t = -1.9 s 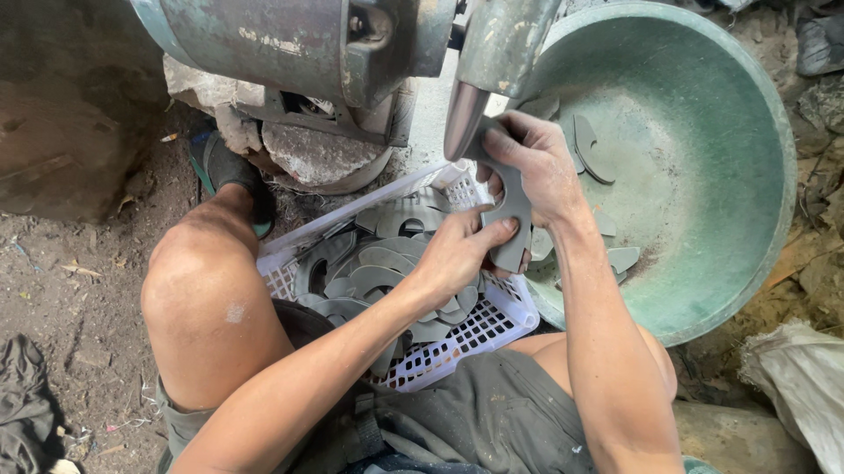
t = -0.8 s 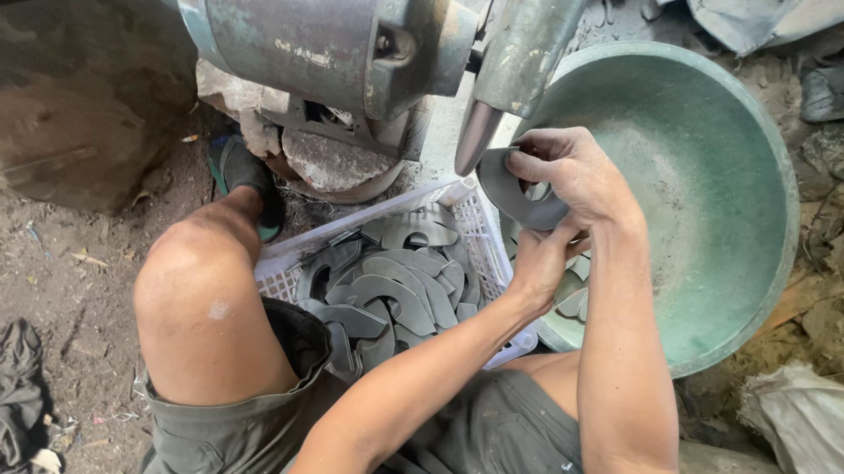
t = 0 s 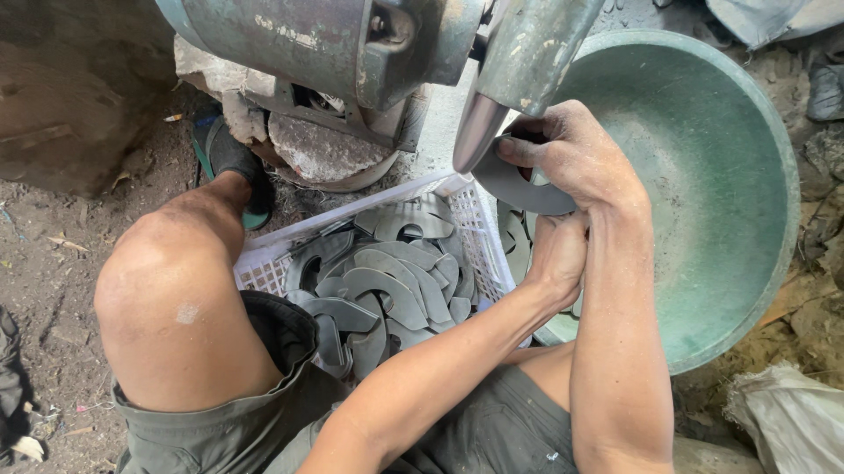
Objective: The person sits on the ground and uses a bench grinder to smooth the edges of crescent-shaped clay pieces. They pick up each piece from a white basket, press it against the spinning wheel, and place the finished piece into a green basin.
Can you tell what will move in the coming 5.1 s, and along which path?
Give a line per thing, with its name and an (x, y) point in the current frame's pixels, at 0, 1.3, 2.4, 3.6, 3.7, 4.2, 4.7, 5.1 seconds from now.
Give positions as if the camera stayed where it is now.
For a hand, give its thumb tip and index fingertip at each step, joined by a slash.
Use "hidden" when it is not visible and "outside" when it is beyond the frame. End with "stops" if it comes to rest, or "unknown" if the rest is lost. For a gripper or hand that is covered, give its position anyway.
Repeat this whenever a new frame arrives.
gray crescent-shaped clay piece: (512, 188) (482, 208) (498, 169) (504, 212) (514, 216) (515, 247) (507, 221) (485, 194)
left hand: (599, 214)/(604, 220) (507, 251)/(508, 280) (506, 203)/(498, 226) (563, 256)/(571, 266) (582, 256)/(585, 267) (479, 300)/(482, 279) (460, 266)/(455, 247) (461, 231)/(470, 226)
right hand: (501, 147)/(496, 135) (515, 132)/(499, 145) (558, 91)/(531, 113) (504, 147)/(497, 162) (507, 156)/(499, 163) (492, 216)/(486, 215) (569, 196)/(558, 182) (503, 186)/(507, 161)

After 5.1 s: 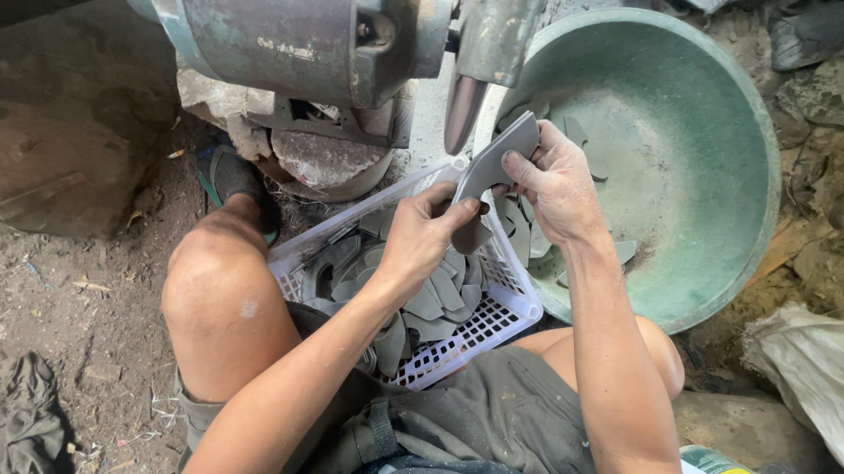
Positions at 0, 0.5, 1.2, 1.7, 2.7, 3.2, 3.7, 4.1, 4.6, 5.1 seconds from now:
gray crescent-shaped clay piece: (491, 166) (490, 165) (490, 183) (490, 146) (481, 155) (521, 236) (490, 166) (479, 155) (474, 157) (480, 162)
left hand: (473, 203)/(480, 200) (462, 201)/(460, 199) (492, 227)/(505, 231) (493, 177)/(506, 187) (492, 193)/(508, 200) (478, 237)/(483, 208) (469, 203)/(465, 187) (461, 187)/(461, 174) (456, 183)/(458, 180) (456, 191)/(455, 184)
right hand: (506, 155)/(506, 133) (508, 164)/(518, 142) (530, 209)/(521, 191) (498, 129)/(492, 124) (486, 145)/(480, 137) (494, 203)/(490, 228) (512, 160)/(508, 135) (498, 143)/(497, 124) (493, 142)/(493, 123) (497, 154)/(494, 136)

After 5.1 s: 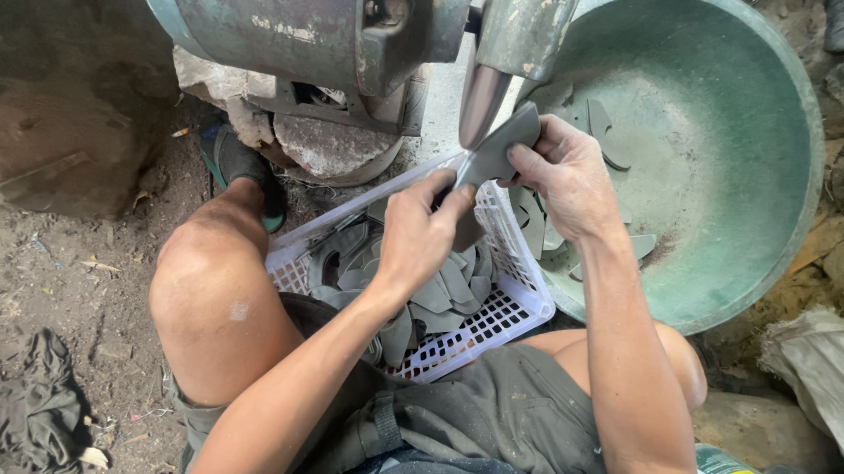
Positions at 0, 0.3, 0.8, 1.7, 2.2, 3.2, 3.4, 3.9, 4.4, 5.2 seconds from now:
gray crescent-shaped clay piece: (491, 158) (485, 209) (439, 231) hidden hidden hidden hidden hidden hidden hidden
gray crescent-shaped clay piece: hidden hidden (556, 171) (543, 187) (495, 190) (482, 177) (486, 169) (491, 160) (487, 167) (488, 198)
left hand: (464, 190)/(462, 181) (455, 237)/(456, 224) (465, 275)/(458, 257) (498, 266)/(490, 261) (501, 236)/(488, 245) (504, 195)/(519, 207) (506, 186)/(519, 198) (512, 166)/(524, 180) (507, 178)/(520, 190) (494, 235)/(488, 215)
right hand: (509, 149)/(506, 128) (552, 151)/(546, 145) (515, 209)/(539, 188) (549, 192)/(549, 183) (531, 195)/(521, 184) (498, 120)/(488, 122) (502, 107)/(491, 111) (509, 85)/(496, 85) (503, 100)/(492, 104) (529, 149)/(507, 156)

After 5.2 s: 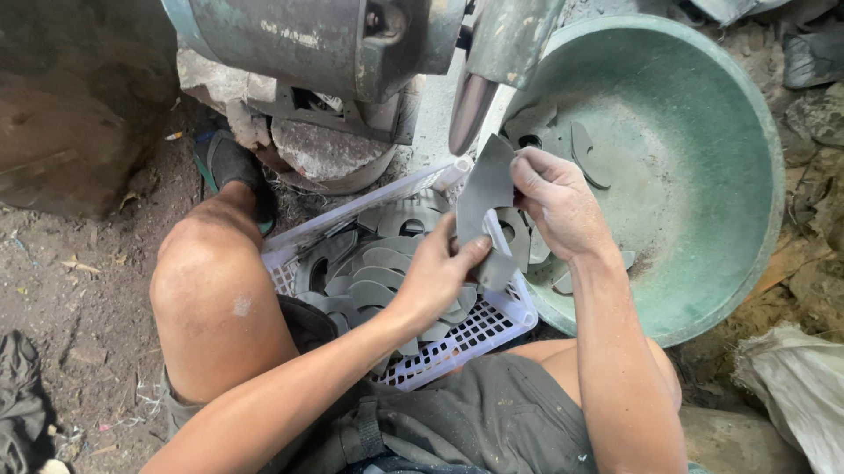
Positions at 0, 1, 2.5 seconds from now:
gray crescent-shaped clay piece: (477, 204) (501, 169) (515, 197)
left hand: (482, 239)/(477, 221) (472, 196)/(481, 200) (502, 256)/(501, 247)
right hand: (517, 159)/(497, 165) (499, 124)/(489, 113) (518, 150)/(501, 156)

